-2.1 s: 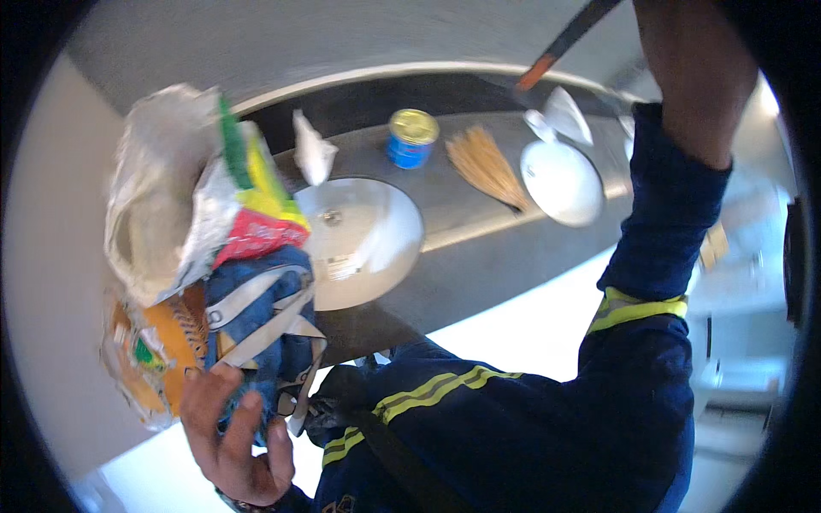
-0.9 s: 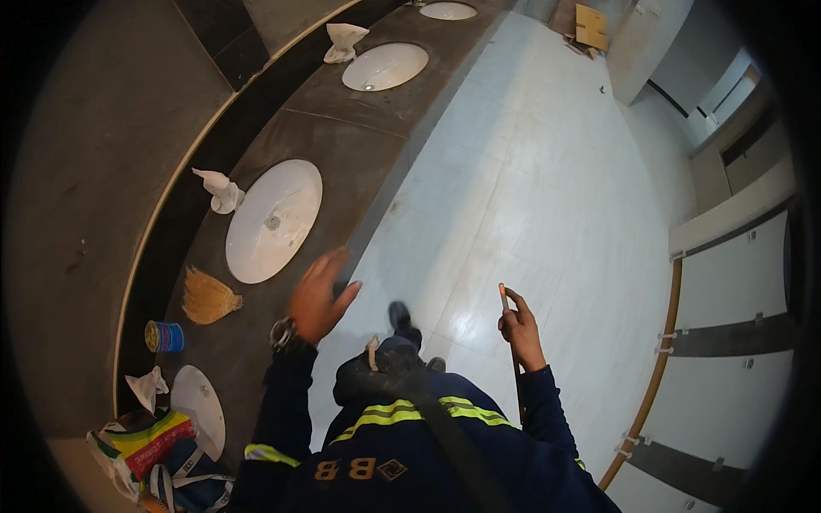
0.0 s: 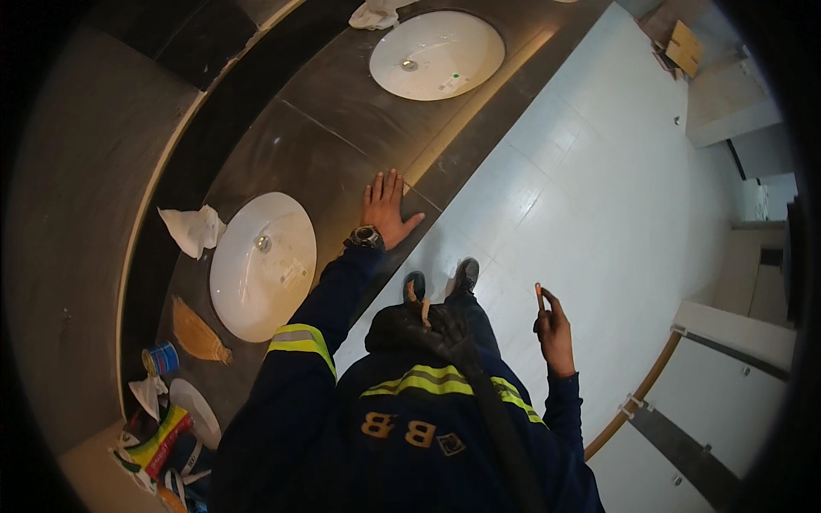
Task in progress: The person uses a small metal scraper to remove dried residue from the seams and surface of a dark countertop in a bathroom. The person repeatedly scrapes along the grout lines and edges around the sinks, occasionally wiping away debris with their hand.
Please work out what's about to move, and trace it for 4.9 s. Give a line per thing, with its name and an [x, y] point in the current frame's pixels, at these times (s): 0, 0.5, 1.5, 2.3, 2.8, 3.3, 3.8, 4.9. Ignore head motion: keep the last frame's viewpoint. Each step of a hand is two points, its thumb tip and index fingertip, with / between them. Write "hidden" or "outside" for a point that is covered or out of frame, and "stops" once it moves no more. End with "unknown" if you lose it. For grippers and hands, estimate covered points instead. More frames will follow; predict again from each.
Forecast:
thin metal scraper blade with orange ends: [541, 314] [447, 172] [296, 99] [297, 98] [308, 103] [326, 117] [308, 104] [296, 96]
left hand: [423, 215]/[402, 174] [356, 240]/[326, 222] [322, 282]/[309, 284] [319, 280]/[306, 284] stops
right hand: [543, 310]/[543, 288] [457, 179]/[437, 157] [297, 97]/[287, 92] [299, 97]/[291, 92] [314, 102]/[302, 98] [335, 118]/[321, 108] [319, 111]/[307, 101] [300, 98]/[292, 91]

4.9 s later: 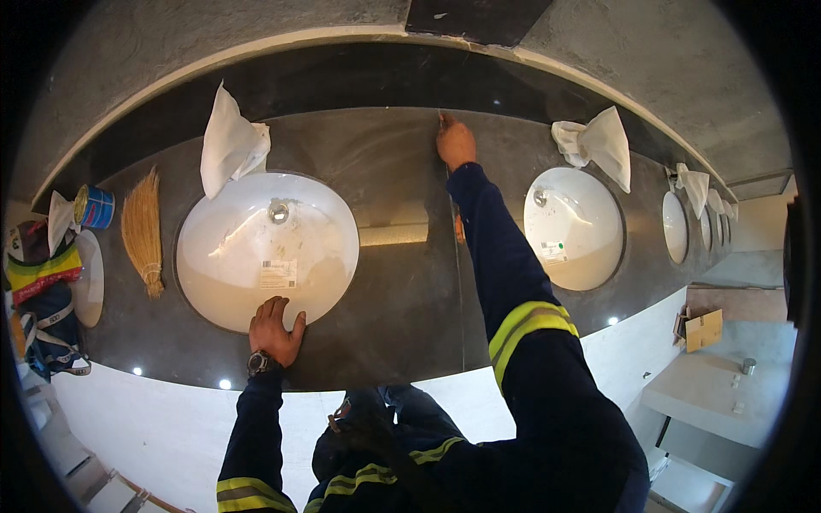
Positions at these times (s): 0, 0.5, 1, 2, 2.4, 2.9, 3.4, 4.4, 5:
thin metal scraper blade with orange ends: [440, 123] [436, 119] [441, 127] [442, 116] [436, 115] [446, 185] [452, 254] [446, 239] [446, 222]
right hand: [441, 130]/[442, 114] [440, 127]/[438, 114] [443, 138]/[440, 120] [441, 122]/[440, 103] [438, 115]/[435, 104] [454, 188]/[448, 174] [458, 265]/[455, 243] [450, 251]/[449, 230] [449, 230]/[449, 215]

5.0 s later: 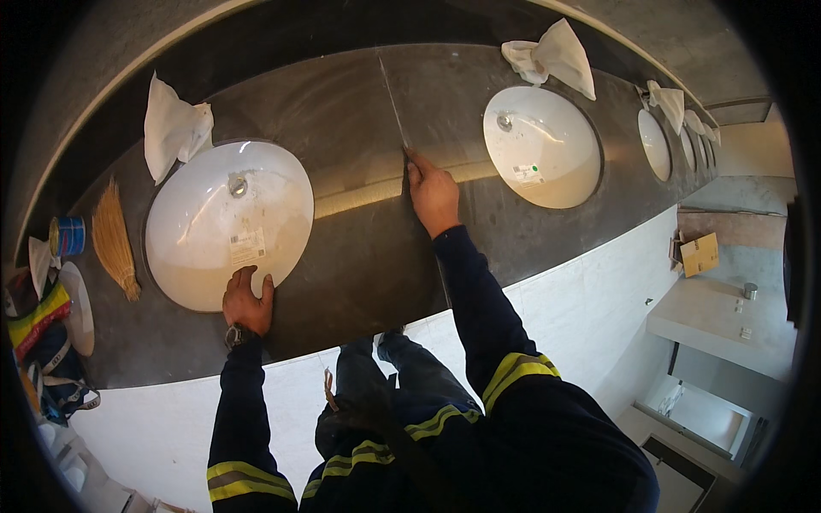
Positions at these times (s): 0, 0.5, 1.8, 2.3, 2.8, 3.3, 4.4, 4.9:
thin metal scraper blade with orange ends: [408, 156] [404, 142] [406, 148] [401, 126] [389, 94] [390, 62] [434, 218] [445, 269]
right hand: [412, 164]/[410, 150] [407, 147]/[406, 135] [409, 150]/[409, 143] [400, 125]/[400, 116] [389, 91]/[389, 86] [388, 63]/[389, 58] [439, 218]/[444, 218] [448, 273]/[453, 272]

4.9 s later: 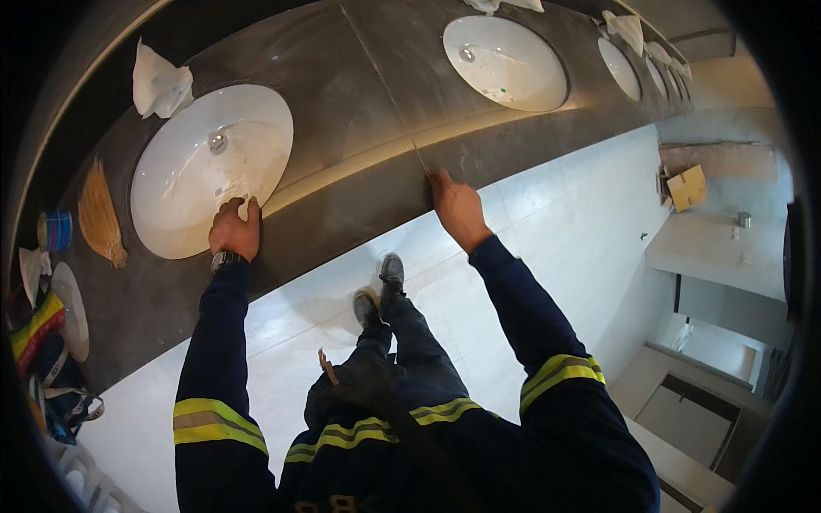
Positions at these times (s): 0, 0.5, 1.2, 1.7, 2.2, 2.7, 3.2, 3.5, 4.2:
thin metal scraper blade with orange ends: [430, 177] [419, 161] [422, 160] [464, 209] [444, 211] [440, 200] [443, 215] [435, 200] [421, 169]
right hand: [433, 179]/[438, 180] [430, 174]/[428, 165] [442, 175]/[426, 151] [471, 222]/[464, 196] [448, 221]/[444, 200] [447, 218]/[441, 196] [447, 230]/[443, 211] [440, 215]/[437, 194] [431, 191]/[427, 172]

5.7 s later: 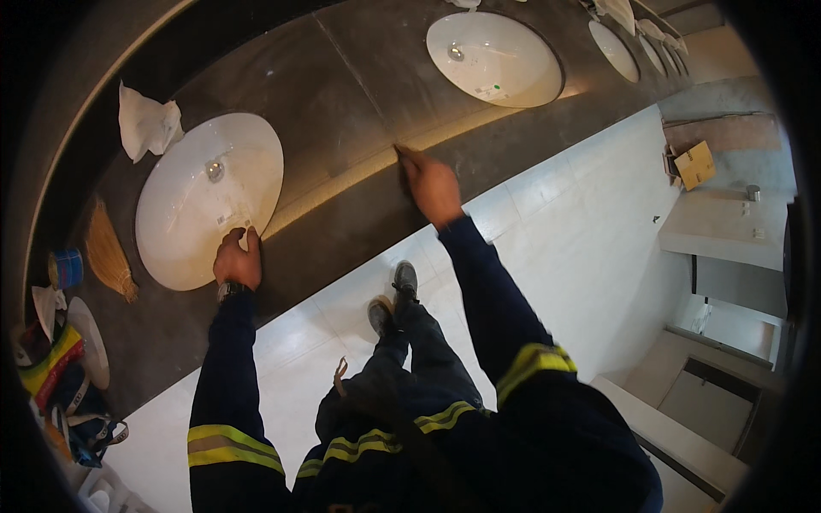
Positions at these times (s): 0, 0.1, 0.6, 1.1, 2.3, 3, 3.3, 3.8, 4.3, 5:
thin metal scraper blade with orange ends: [400, 154] [384, 119] [377, 94] [378, 97] [323, 31] [362, 91] [460, 265] [438, 230] [416, 231] [456, 373]
left hand: [252, 229]/[242, 231] [252, 228]/[243, 229] [257, 230]/[247, 230] [256, 230]/[246, 231] [256, 240]/[245, 237] [251, 240]/[242, 237] [249, 229]/[240, 229] [235, 225]/[229, 225] [218, 227]/[215, 226] [261, 303]/[252, 283]
right hand: [405, 156]/[400, 143] [390, 128]/[386, 116] [380, 102]/[378, 96] [378, 100]/[376, 97] [324, 33]/[324, 31] [365, 90]/[366, 93] [461, 269]/[458, 261] [439, 235]/[436, 224] [420, 246]/[420, 237] [419, 410]/[417, 408]

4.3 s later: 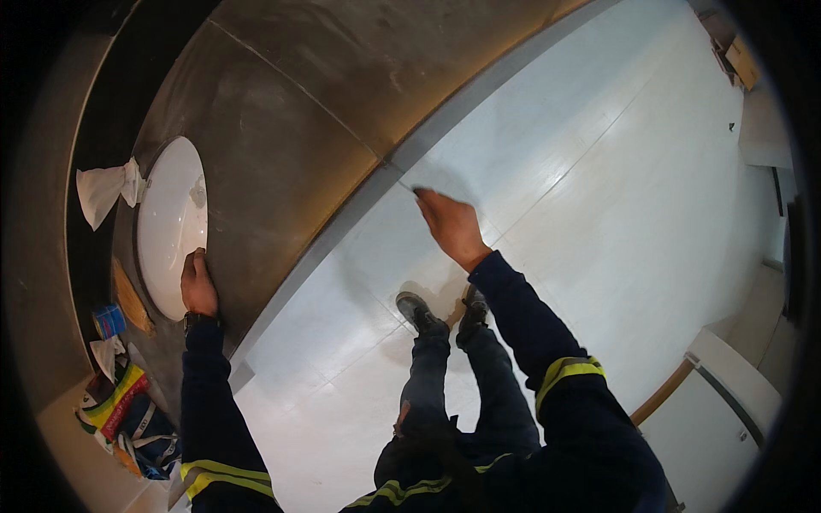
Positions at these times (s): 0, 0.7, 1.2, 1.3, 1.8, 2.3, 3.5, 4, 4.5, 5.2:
thin metal scraper blade with orange ends: [417, 192] [511, 376] [541, 447] [546, 446] [537, 328] [492, 268] [461, 183] [410, 148] [404, 148] [394, 152]
left hand: [197, 251]/[202, 248] [246, 320]/[229, 301] [373, 415]/[374, 403] [365, 412]/[368, 402] [204, 222]/[195, 207] [190, 198]/[173, 198] [259, 186]/[226, 162] [361, 269]/[372, 239] [318, 213]/[286, 182] [317, 212]/[286, 182]
right hand: [427, 211]/[425, 199] [478, 415]/[477, 410] [471, 427]/[473, 421] [469, 431]/[473, 426] [479, 313]/[484, 310] [461, 250]/[467, 246] [462, 197]/[459, 171] [416, 164]/[422, 160] [405, 163]/[409, 150] [398, 166]/[400, 148]

